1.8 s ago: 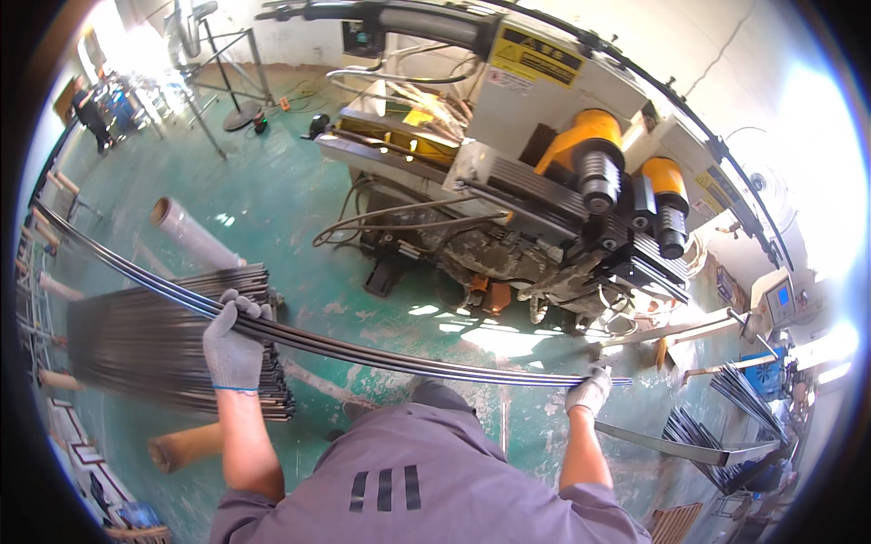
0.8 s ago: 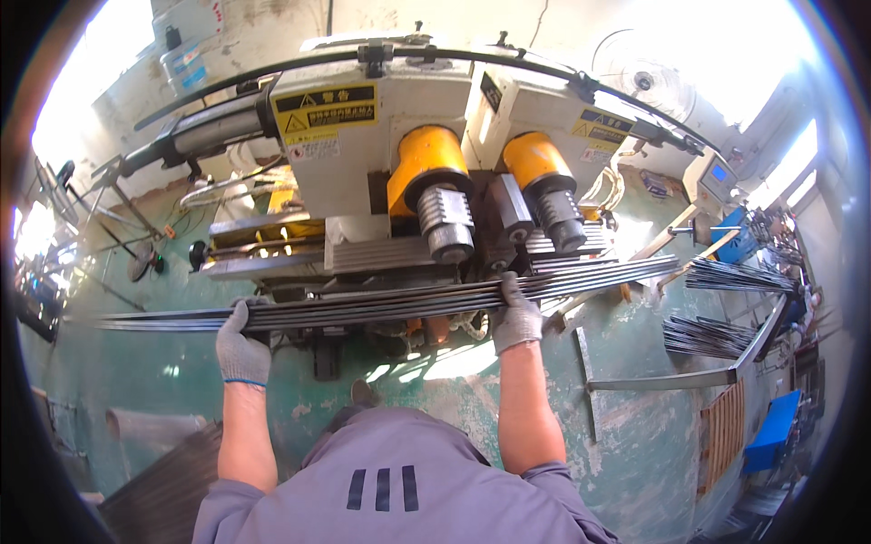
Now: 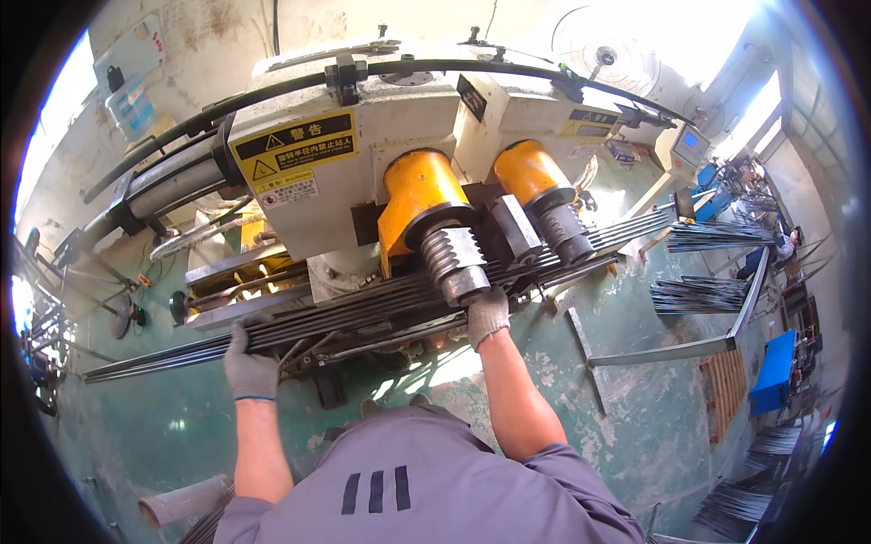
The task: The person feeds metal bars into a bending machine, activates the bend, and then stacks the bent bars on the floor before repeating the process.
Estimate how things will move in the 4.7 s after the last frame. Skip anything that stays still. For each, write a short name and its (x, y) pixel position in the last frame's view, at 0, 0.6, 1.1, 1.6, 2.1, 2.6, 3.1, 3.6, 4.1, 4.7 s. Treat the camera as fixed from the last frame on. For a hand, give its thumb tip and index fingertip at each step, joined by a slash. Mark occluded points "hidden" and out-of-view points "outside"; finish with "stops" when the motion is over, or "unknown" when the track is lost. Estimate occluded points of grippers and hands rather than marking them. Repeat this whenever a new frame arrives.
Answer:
bundle of dark metal bars: (501, 275) (492, 270) (481, 269) (483, 269) (497, 257) (358, 331) (197, 381) (234, 370) (212, 342) (396, 241)
left hand: (235, 324)/(251, 319) (222, 334)/(235, 325) (217, 338)/(229, 328) (255, 327)/(265, 320) (276, 322)/(288, 315) (147, 382)/(155, 369) (110, 386)/(114, 381) (120, 387)/(123, 376) (119, 388)/(125, 377) (170, 403)/(179, 385)
right hand: (470, 291)/(464, 284) (457, 279)/(453, 272) (457, 284)/(449, 287) (464, 319)/(456, 325) (459, 338)/(455, 343) (486, 371)/(486, 380) (464, 405)/(465, 414) (425, 400)/(429, 406) (450, 427)/(451, 433) (452, 383)/(455, 388)

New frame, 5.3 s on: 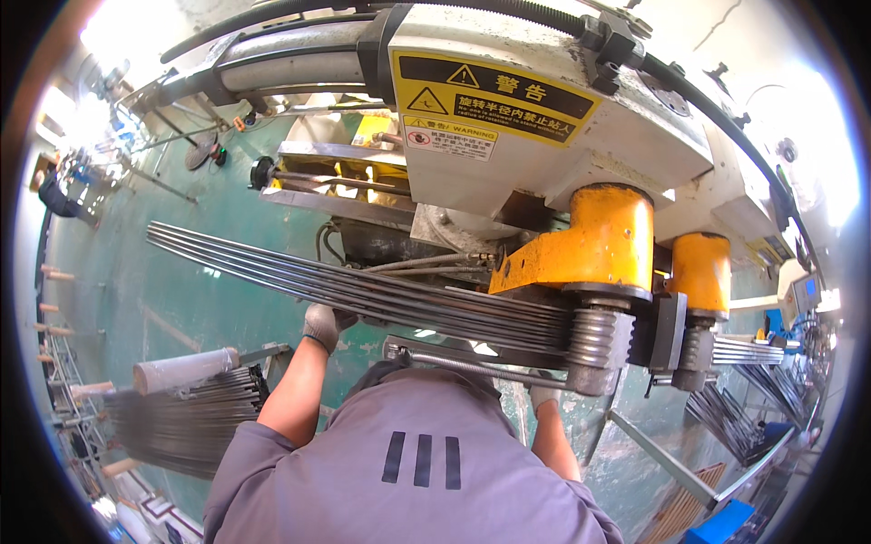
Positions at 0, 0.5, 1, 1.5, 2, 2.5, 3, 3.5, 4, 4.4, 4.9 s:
bundle of dark metal bars: (640, 340) (640, 340) (640, 340) (625, 351) (641, 402) (637, 386) (631, 372) (631, 366) (621, 351) (635, 379) (631, 377)
left hand: (337, 290)/(349, 287) (344, 306)/(350, 309) (333, 322)/(339, 323) (280, 241)/(312, 244) unknown
right hand: (533, 369)/(529, 369) (472, 444)/(471, 448) (498, 395)/(499, 394) (626, 371)/(622, 357) (658, 319)/(653, 306) (655, 313)/(656, 299) (648, 309)/(651, 300) (647, 309)/(655, 298) (637, 298)/(646, 287) (628, 315)/(635, 301) (625, 312)/(629, 295)

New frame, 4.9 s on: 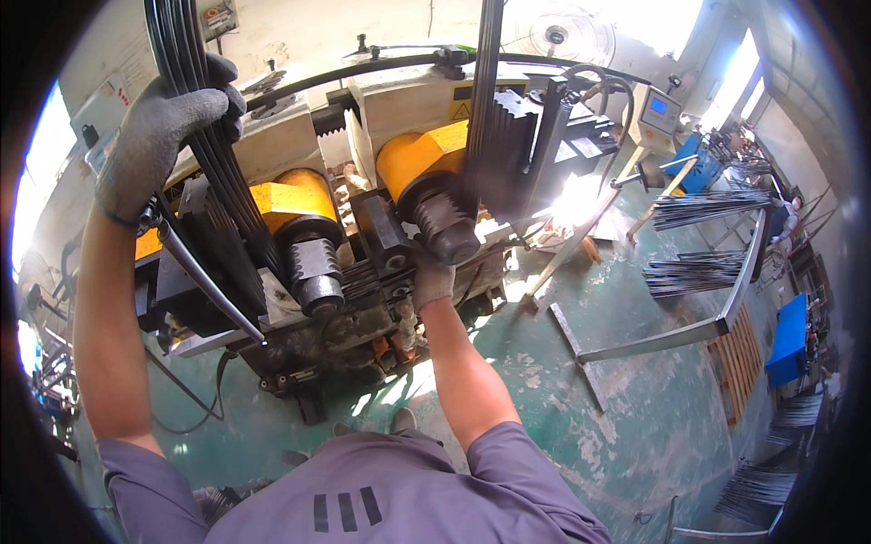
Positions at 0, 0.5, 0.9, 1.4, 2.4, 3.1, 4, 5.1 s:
bundle of dark metal bars: (374, 279) (375, 276) (413, 315) outside hidden hidden hidden hidden
left hand: (219, 92)/(232, 78) (218, 105)/(231, 93) (139, 177)/(156, 150) outside/(497, 523) outside/(635, 543) outside outside outside
right hand: (414, 255)/(407, 240) (412, 256)/(411, 246) (450, 288)/(453, 280) outside unknown

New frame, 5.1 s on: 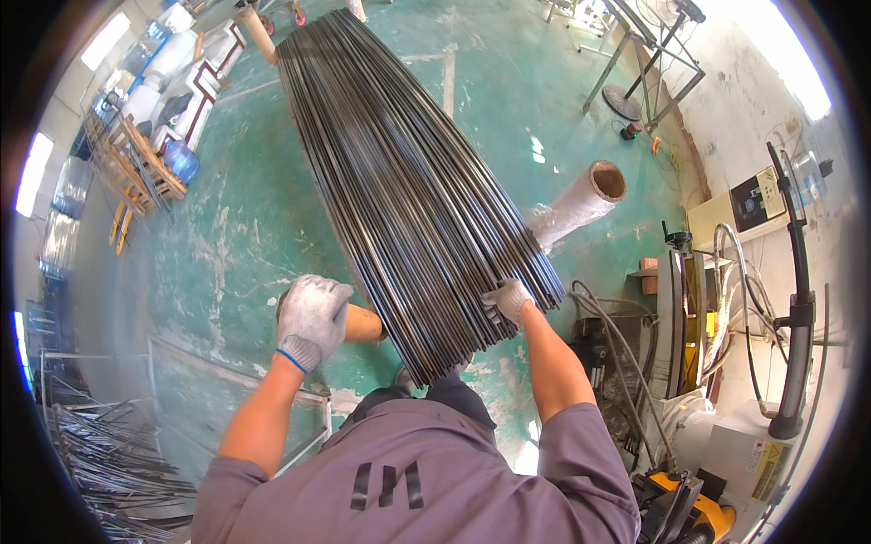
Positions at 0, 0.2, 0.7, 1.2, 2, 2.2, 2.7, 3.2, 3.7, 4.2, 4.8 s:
bundle of dark metal bars: hidden (403, 186) (405, 196) (454, 299) (490, 391) (580, 452) (622, 483) (645, 505) (627, 536) (631, 542) outside
left hand: (342, 303)/(345, 298) (342, 301)/(346, 296) (345, 307)/(345, 306) (434, 353)/(437, 357) (566, 433)/(571, 425) (641, 513)/(648, 507) (699, 457)/(712, 447) (727, 385)/(723, 389) (709, 426)/(708, 429) (713, 413)/(711, 419) (711, 409)/(711, 410)
right hand: (483, 294)/(484, 294) (480, 289)/(477, 298) (466, 325)/(477, 344) outside outside outside outside outside (635, 526)/(642, 518) (649, 538)/(658, 530) outside/(618, 540)

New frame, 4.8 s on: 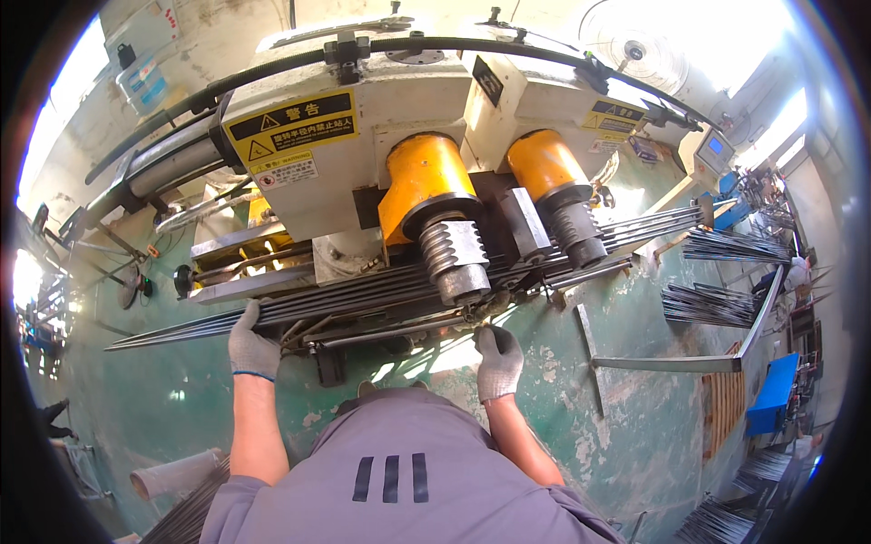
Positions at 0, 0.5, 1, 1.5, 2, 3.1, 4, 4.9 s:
bundle of dark metal bars: (506, 275) (511, 274) (523, 261) (533, 269) (342, 312) (530, 265) (530, 265) (508, 263)
left hand: (251, 303)/(257, 295) (248, 299)/(260, 293) (233, 309)/(242, 302) (219, 311)/(231, 301) (124, 334)/(132, 329) (265, 350)/(257, 336) (273, 326)/(282, 317) (140, 277)/(148, 239)
right hand: (487, 332)/(486, 329) (480, 321)/(483, 315) (481, 343)/(481, 339) (474, 356)/(475, 356) (481, 421)/(480, 424) (480, 371)/(483, 376) (466, 441)/(467, 446) (546, 257)/(539, 249)

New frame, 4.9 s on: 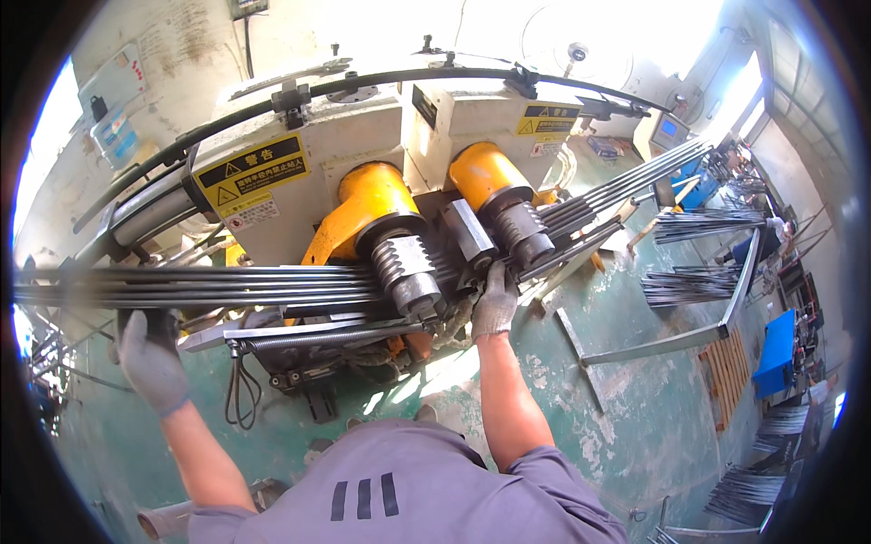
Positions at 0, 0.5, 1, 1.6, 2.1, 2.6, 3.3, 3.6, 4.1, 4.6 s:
bundle of dark metal bars: (463, 272) (453, 273) (437, 270) (435, 271) (432, 270) (436, 273) (445, 280) (444, 278) (441, 276) (542, 396)
left hand: (131, 313)/(136, 281) (237, 70)/(237, 67) (444, 69)/(434, 46) (444, 67)/(436, 44) (446, 67)/(437, 43) (426, 55)/(412, 41) (403, 86)/(383, 62) (401, 88)/(382, 62) (408, 103)/(380, 64) (419, 384)/(410, 275)
right hand: (499, 261)/(493, 256) (490, 238)/(494, 228) (477, 236)/(481, 225) (480, 234)/(483, 226) (476, 236)/(478, 229) (474, 242)/(475, 231) (471, 250)/(465, 244) (478, 247)/(472, 240) (476, 249)/(472, 244) (565, 366)/(569, 362)

